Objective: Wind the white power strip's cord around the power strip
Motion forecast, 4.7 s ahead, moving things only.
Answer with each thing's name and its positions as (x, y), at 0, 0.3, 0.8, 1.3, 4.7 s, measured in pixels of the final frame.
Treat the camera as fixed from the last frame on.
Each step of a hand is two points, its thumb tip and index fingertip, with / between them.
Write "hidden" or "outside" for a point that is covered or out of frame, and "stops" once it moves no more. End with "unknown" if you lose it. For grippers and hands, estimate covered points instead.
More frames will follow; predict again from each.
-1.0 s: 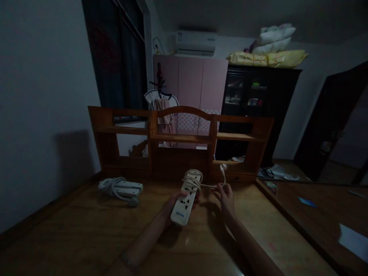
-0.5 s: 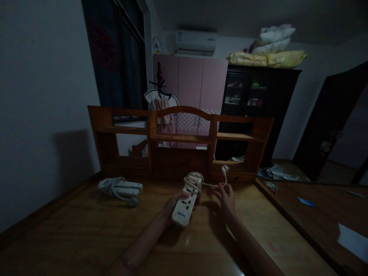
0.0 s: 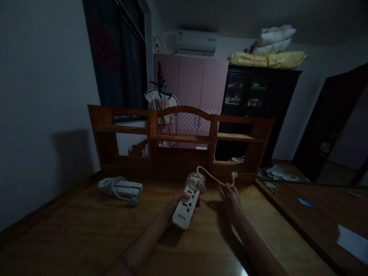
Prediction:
white power strip with cord: (188, 202) (187, 201) (184, 197) (182, 194) (176, 188)
left hand: (189, 197)/(198, 198) (188, 196)/(197, 196) (185, 191)/(192, 191) (183, 189)/(189, 188) (184, 186)/(174, 176)
right hand: (228, 185)/(229, 186) (228, 185)/(229, 186) (230, 184)/(231, 186) (229, 185)/(231, 187) (207, 198)/(206, 185)

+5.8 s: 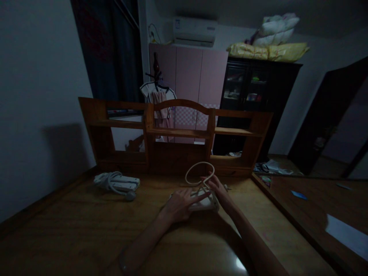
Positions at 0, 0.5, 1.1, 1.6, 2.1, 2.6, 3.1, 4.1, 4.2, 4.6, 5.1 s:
white power strip with cord: (197, 202) (191, 194) (191, 188) (194, 190) (195, 192) (193, 189) (191, 187) (186, 184) (185, 184) stops
left hand: (191, 209)/(206, 193) (186, 201)/(188, 176) (189, 195)/(186, 173) (193, 199)/(194, 177) (193, 202)/(194, 178) (190, 200)/(192, 176) (188, 197)/(190, 174) (186, 193)/(183, 171) (186, 192)/(181, 170) (184, 190)/(178, 170) (185, 190)/(180, 174)
right hand: (209, 183)/(208, 173) (212, 180)/(215, 168) (212, 180)/(210, 189) (205, 189)/(203, 187) (219, 175)/(216, 175) (221, 175)/(219, 174) (221, 175)/(220, 174) (222, 177)/(221, 173) (222, 177)/(221, 173) stops

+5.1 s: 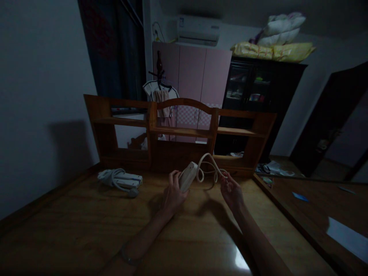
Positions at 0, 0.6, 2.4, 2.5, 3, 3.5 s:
white power strip with cord: (185, 182) (185, 181) (196, 190) (196, 191) (183, 186) (182, 205)
left hand: (187, 188)/(183, 173) (187, 188)/(184, 174) (193, 202)/(197, 180) (192, 201)/(197, 180) (187, 183)/(189, 180) (187, 194)/(195, 197)
right hand: (227, 176)/(226, 172) (228, 176)/(227, 173) (215, 182)/(210, 183) (214, 181)/(209, 184) (220, 178)/(217, 168) (219, 179)/(214, 170)

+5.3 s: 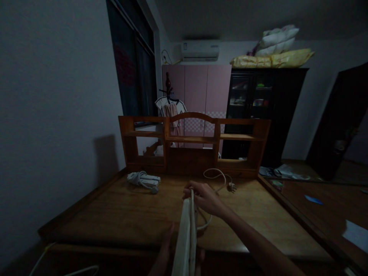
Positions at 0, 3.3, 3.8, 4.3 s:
white power strip with cord: (186, 242) (131, 259) (176, 255) (165, 243)
right hand: (187, 192)/(186, 195) (184, 141)/(179, 130) (229, 136)/(217, 144) unknown

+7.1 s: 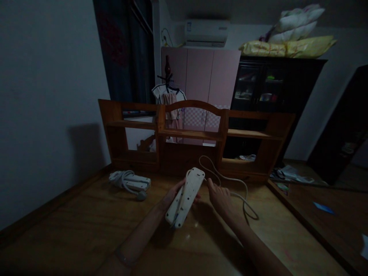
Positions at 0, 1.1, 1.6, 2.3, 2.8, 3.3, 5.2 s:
white power strip with cord: (185, 198) (180, 194) (176, 184) (192, 192) (207, 213) (211, 213) (180, 187)
left hand: (186, 180)/(198, 192) (184, 175)/(192, 185) (180, 174)/(177, 175) (195, 194)/(196, 182) (211, 225)/(213, 207) (213, 227)/(212, 203) (174, 173)/(186, 174)
right hand: (216, 194)/(209, 181) (211, 191)/(207, 189) (213, 191)/(209, 190) (207, 199)/(201, 196) (216, 204)/(217, 197) (218, 188)/(220, 195) (271, 200)/(264, 189)

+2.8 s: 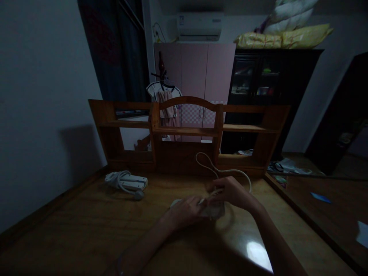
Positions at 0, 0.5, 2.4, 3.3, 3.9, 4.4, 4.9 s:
white power strip with cord: (201, 209) (205, 208) (175, 185) (173, 188) (174, 184) (187, 185) (193, 202)
left hand: (206, 220)/(209, 202) (207, 222)/(206, 198) (166, 170)/(180, 171) (169, 169)/(184, 176) (178, 177)/(176, 169) (193, 188)/(187, 170) (196, 204)/(205, 193)
right hand: (210, 200)/(211, 193) (212, 183)/(214, 190) (267, 193)/(260, 182) (187, 176)/(187, 173) (206, 191)/(205, 191) (200, 197)/(206, 198) (206, 204)/(213, 197)

